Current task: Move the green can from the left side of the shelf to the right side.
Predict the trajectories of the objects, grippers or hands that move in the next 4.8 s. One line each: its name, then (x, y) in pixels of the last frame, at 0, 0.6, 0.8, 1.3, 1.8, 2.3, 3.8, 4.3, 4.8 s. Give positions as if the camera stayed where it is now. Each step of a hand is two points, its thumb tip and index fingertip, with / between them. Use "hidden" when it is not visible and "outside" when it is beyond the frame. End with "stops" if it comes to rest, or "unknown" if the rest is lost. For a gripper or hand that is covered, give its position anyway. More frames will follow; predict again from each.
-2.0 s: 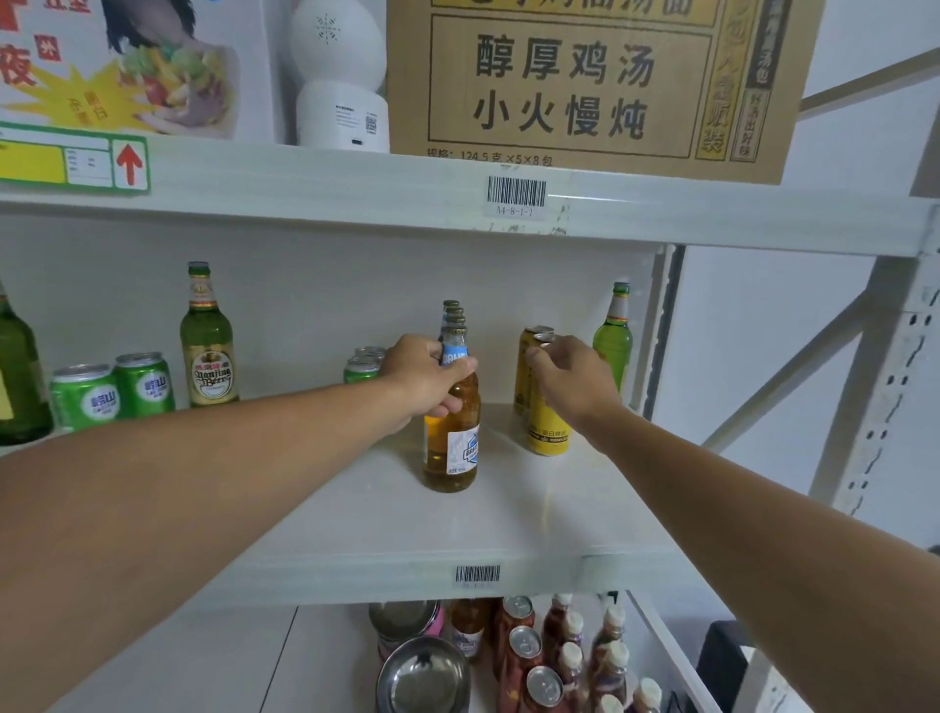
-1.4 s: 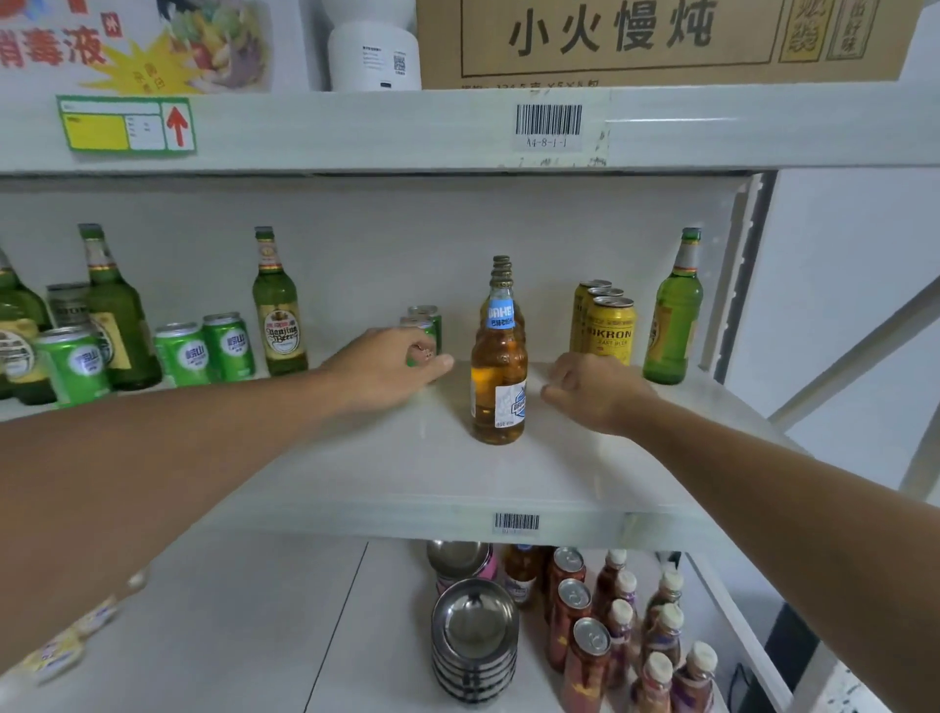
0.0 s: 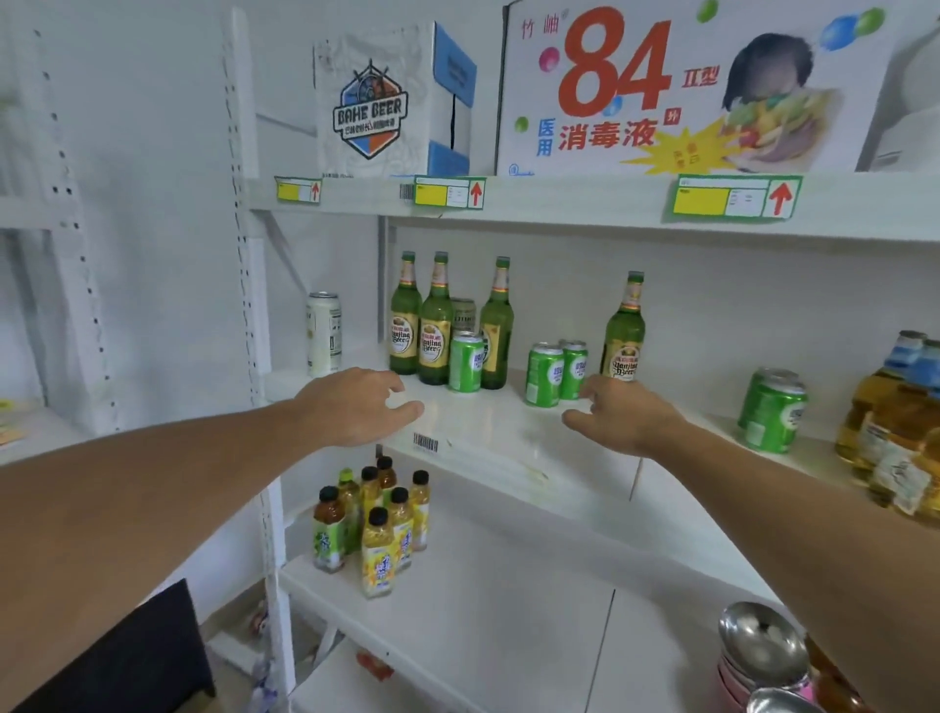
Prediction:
small green can: (467, 362) (467, 362) (466, 360) (472, 362) (492, 369) (597, 396) (698, 417) (771, 448) (780, 447)
small green can: (543, 375) (543, 375) (542, 374) (544, 374) (595, 378) (750, 435) (786, 430) (782, 416) (782, 416)
left hand: (425, 401)/(401, 387) (474, 371)/(453, 368) (476, 365)/(455, 355) (483, 363)/(460, 358) (507, 367)/(488, 362) (611, 401)/(590, 389) (732, 425)/(702, 403) (812, 461)/(769, 435) (835, 479)/(752, 427)
right hand: (561, 412)/(581, 394) (545, 386)/(576, 369) (538, 379)/(576, 366) (527, 373)/(562, 366) (576, 376)/(610, 366) (720, 426)/(785, 419) (768, 428)/(811, 422) (837, 490)/(855, 474) outside

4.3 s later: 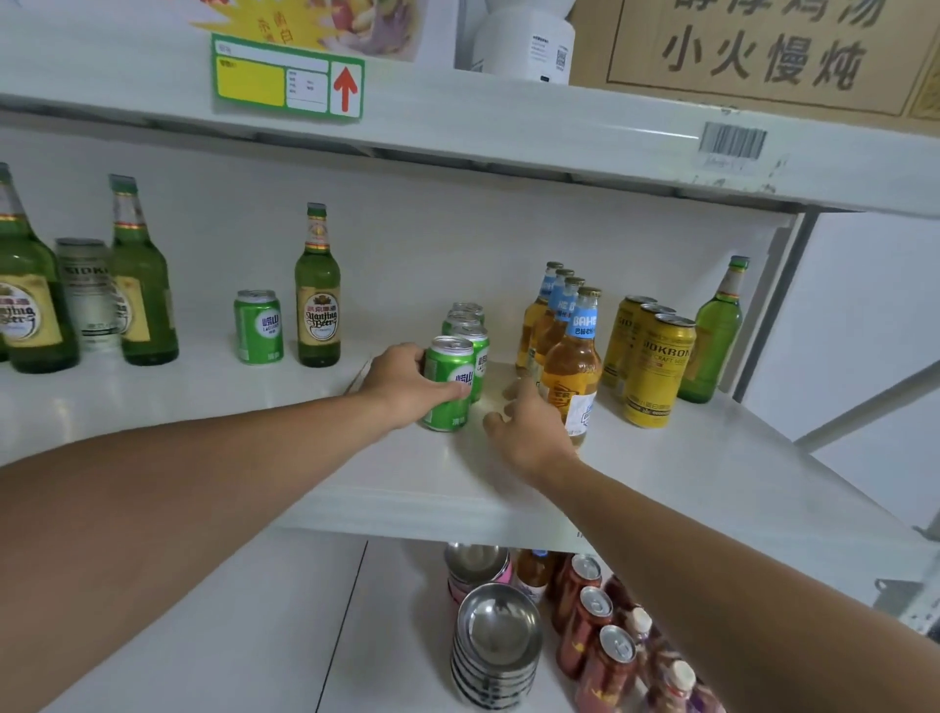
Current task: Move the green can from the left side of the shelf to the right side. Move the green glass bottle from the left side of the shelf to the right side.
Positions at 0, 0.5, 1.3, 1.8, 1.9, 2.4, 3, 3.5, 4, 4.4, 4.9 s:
green glass beer bottle: (26, 287) (26, 287) (26, 287) (26, 287) (26, 287) (26, 287) (26, 283) (40, 286) (19, 284) outside (7, 395)
green glass beer bottle: (317, 295) (317, 295) (317, 295) (317, 295) (317, 295) (317, 295) (317, 295) (318, 295) (306, 303) (306, 327) (337, 403)
left hand: (470, 392)/(440, 373) (484, 406)/(430, 367) outside outside outside (2, 328)/outside (53, 297)/(20, 281) (77, 302)/(24, 290) (50, 303)/(1, 290) (20, 352)/outside (31, 434)/outside
right hand: (488, 415)/(505, 396) (592, 477)/(589, 476) (279, 481)/(299, 443) (151, 450)/(201, 414) (167, 431)/(212, 398) (285, 339)/(318, 328) (287, 303)/(342, 288) (292, 302)/(329, 300) (274, 306)/(318, 307) (266, 332)/(319, 326) (283, 413)/(351, 389)

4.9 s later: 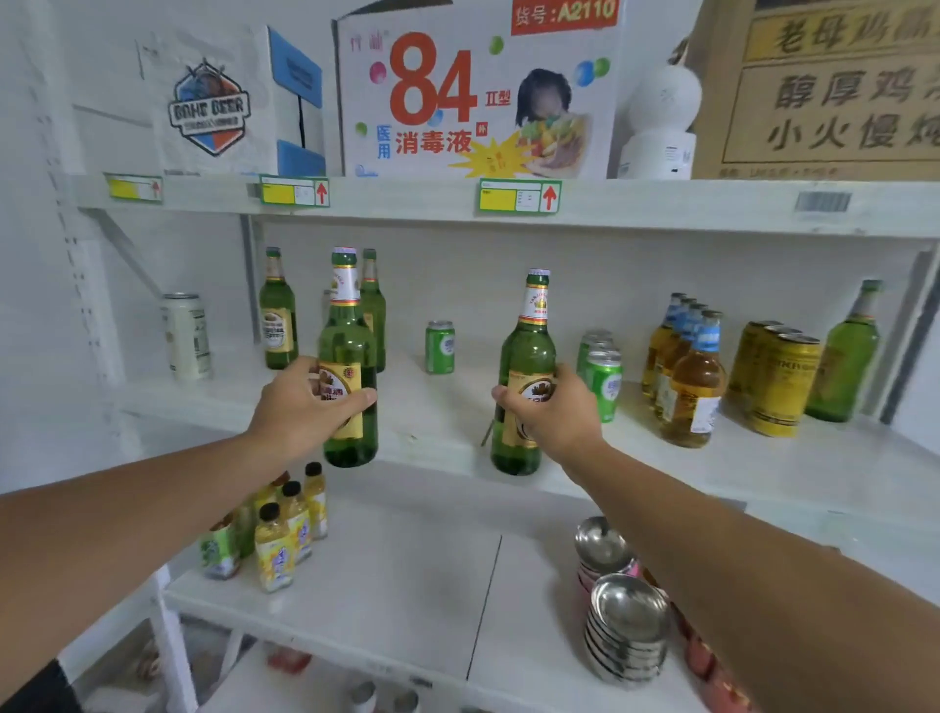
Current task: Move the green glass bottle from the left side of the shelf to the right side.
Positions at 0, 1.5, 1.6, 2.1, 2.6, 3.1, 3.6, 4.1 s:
green glass beer bottle: (347, 373) (894, 396) (886, 391) (875, 381) (872, 380) (879, 394) (875, 398) (907, 387)
green glass beer bottle: (526, 385) outside outside outside outside outside outside outside
left hand: (374, 390)/(340, 373) (934, 425)/(868, 394) (926, 417)/(863, 388) (904, 407)/(858, 376) (899, 408)/(857, 375) (906, 420)/(863, 387) (908, 422)/(856, 390) (934, 416)/(895, 387)
right hand: (495, 388)/(531, 379) outside outside (882, 382)/(914, 379) (846, 375)/(878, 369) (844, 377)/(871, 370) (844, 376)/(870, 368) (935, 390)/(936, 374)

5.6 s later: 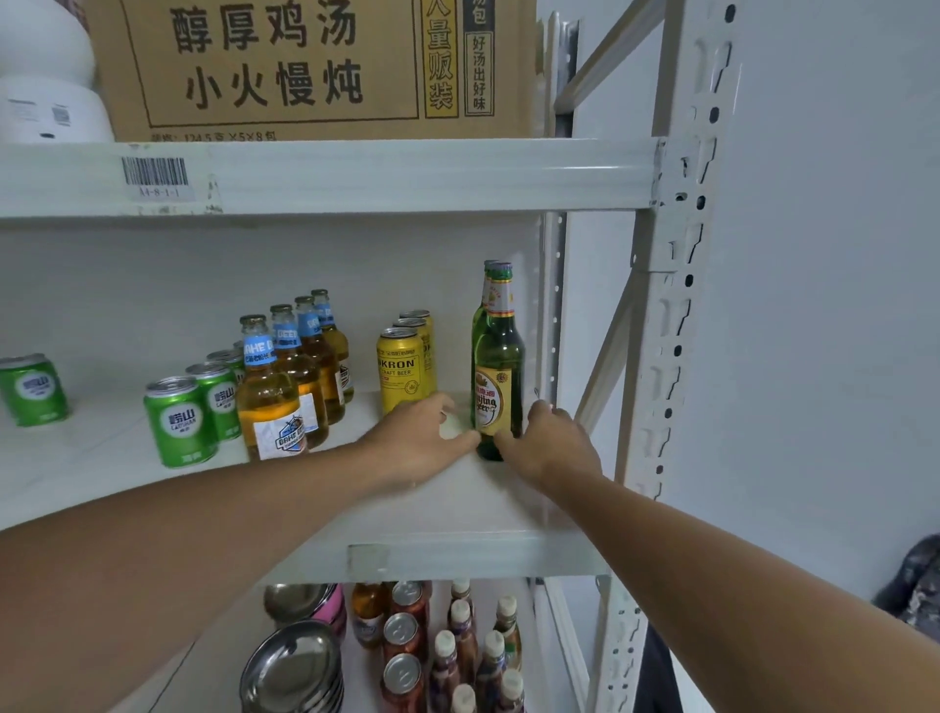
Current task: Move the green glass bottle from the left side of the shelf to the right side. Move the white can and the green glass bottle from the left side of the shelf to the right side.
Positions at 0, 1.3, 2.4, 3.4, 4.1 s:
left hand: (486, 431)/(456, 398) outside outside outside outside
right hand: (501, 428)/(529, 419) outside outside outside outside

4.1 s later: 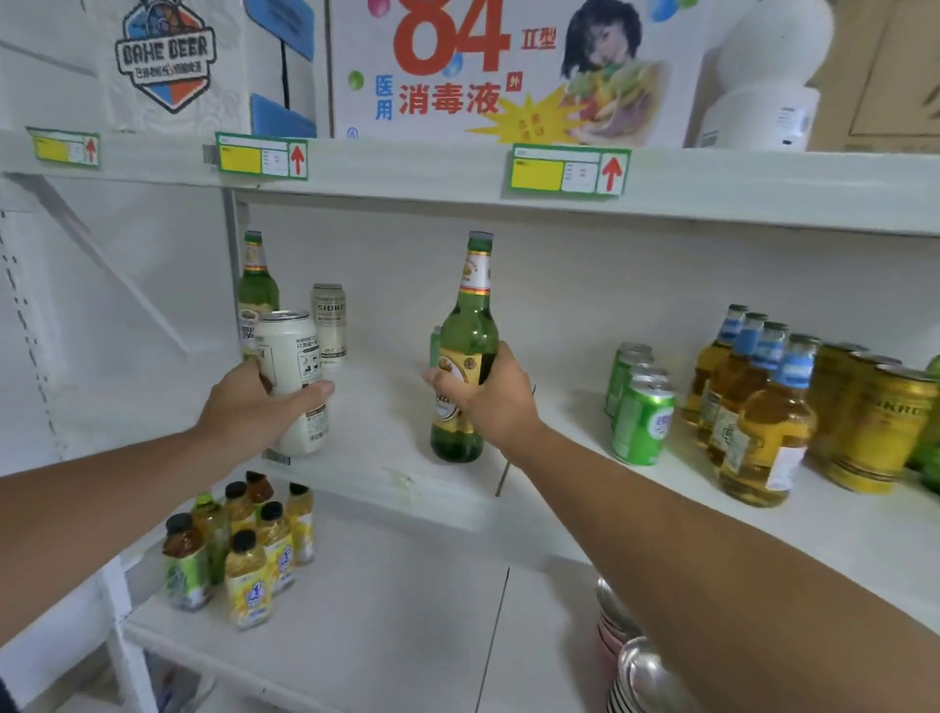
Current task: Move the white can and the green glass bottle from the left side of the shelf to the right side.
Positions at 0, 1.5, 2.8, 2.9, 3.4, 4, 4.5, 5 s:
green glass beer bottle: (466, 360) (716, 423) (680, 378) (685, 382) (725, 412) (907, 515) outside outside
tall white can: (292, 382) (540, 389) (572, 358) stops
left hand: (328, 384)/(305, 371) (573, 404)/(526, 376) (595, 376)/(558, 354) (593, 376)/(550, 348) (577, 393)/(559, 379) (687, 449)/(681, 433) outside outside
right hand: (426, 372)/(462, 358) (656, 429)/(691, 403) (646, 406)/(673, 378) (649, 408)/(676, 381) (667, 427)/(694, 401) (809, 511)/(851, 468) outside outside

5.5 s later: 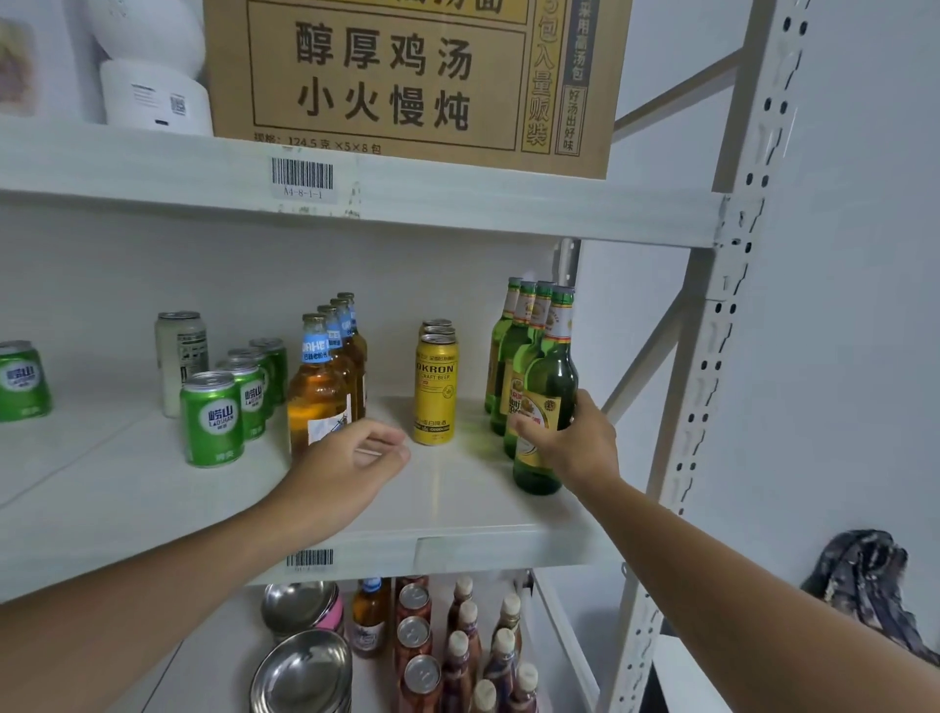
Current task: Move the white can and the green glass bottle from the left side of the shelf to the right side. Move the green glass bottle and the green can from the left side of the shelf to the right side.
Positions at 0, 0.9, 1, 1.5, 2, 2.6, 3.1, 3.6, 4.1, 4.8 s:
small green can: (21, 381) (21, 381) (21, 381) (21, 381) (21, 381) (28, 379) (38, 382) (15, 385) (85, 434) (205, 447)
left hand: (404, 447)/(406, 439) (274, 516)/(278, 495) (204, 526)/(213, 504) outside outside outside outside outside outside outside
right hand: (510, 418)/(545, 397) (509, 457)/(553, 423) (453, 481)/(473, 454) outside outside outside/(48, 361) outside/(35, 367) outside/(10, 363) (3, 440)/(85, 408) (138, 449)/(216, 422)

